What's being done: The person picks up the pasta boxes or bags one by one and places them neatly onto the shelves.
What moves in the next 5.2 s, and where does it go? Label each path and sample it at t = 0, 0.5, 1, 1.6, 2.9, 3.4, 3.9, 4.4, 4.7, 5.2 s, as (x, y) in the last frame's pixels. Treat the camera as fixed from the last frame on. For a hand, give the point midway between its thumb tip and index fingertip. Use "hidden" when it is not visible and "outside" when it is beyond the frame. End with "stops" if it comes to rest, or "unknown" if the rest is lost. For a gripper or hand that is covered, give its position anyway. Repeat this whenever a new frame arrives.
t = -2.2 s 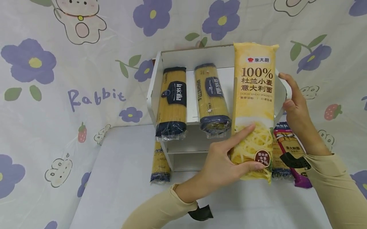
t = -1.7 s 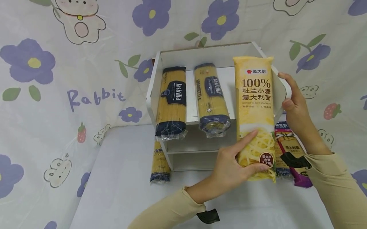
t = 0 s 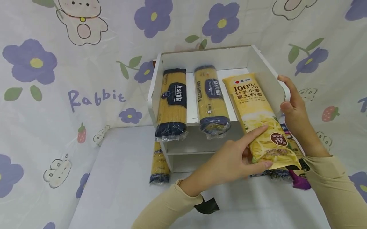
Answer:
yellow durum wheat spaghetti bag: (257, 118) (257, 118) (256, 115) (251, 103) stops
blue Ankara spaghetti pack: (158, 156) (158, 156) (158, 156) (158, 156) (158, 156) (158, 156) (159, 155) (159, 154) (158, 155) (145, 143)
left hand: (265, 142) (276, 166) (273, 158) (265, 136) (143, 124) (155, 142) (165, 155) (168, 153) (166, 154) (153, 149)

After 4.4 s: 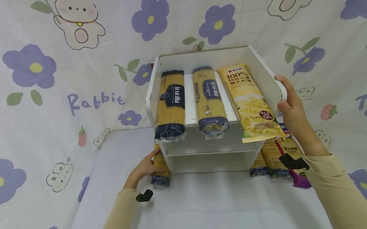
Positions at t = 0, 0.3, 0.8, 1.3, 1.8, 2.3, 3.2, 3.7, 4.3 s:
blue Ankara spaghetti pack: (159, 156) (157, 156) (144, 145) (125, 122) (123, 116) (150, 121) (192, 158) (192, 162) (188, 159)
left hand: (168, 154) (166, 156) (152, 151) (138, 137) (139, 140) (151, 153) (169, 165) (176, 167) (179, 163)

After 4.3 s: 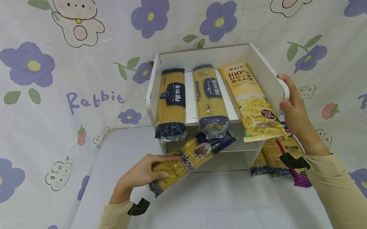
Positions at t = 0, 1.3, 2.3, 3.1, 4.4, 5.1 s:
blue Ankara spaghetti pack: (189, 159) (179, 146) (180, 142) stops
left hand: (179, 162) (181, 157) (183, 154) (186, 160) (194, 168) (144, 126)

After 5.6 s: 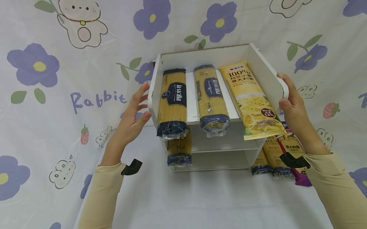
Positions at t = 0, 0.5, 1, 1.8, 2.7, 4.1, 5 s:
blue and gold Moli Pasta spaghetti pack: (260, 158) (260, 158) (260, 158) (262, 156) hidden (263, 153) (267, 149)
purple-edged spaghetti bag: (292, 148) (292, 148) (297, 152) (302, 151) stops
right hand: (274, 89) (285, 107) (276, 130) (258, 145) unknown

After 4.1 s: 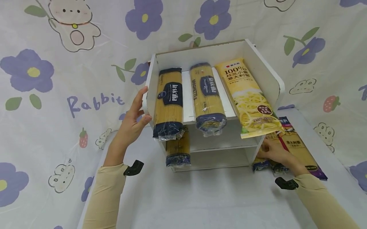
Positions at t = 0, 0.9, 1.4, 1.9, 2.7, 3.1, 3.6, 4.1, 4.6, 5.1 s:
blue and gold Moli Pasta spaghetti pack: (262, 151) (265, 146) (271, 139) (275, 134) (305, 96) (311, 89) (314, 91) (308, 102) (275, 131) (229, 155)
right hand: (250, 142) (257, 140) (264, 134) (267, 131) (286, 117) (287, 116) (290, 127) (294, 136) (282, 155) (253, 164)

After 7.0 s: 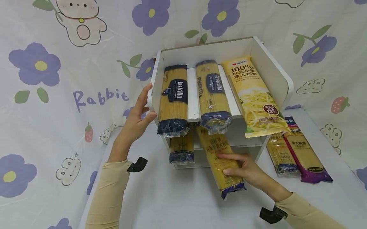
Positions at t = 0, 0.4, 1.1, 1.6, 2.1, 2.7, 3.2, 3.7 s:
blue and gold Moli Pasta spaghetti pack: (216, 146) (215, 145) (214, 143) (213, 142) (213, 142) (212, 140) stops
right hand: (220, 158) (215, 155) (214, 153) (211, 151) (213, 160) (212, 158) (211, 153) (214, 160)

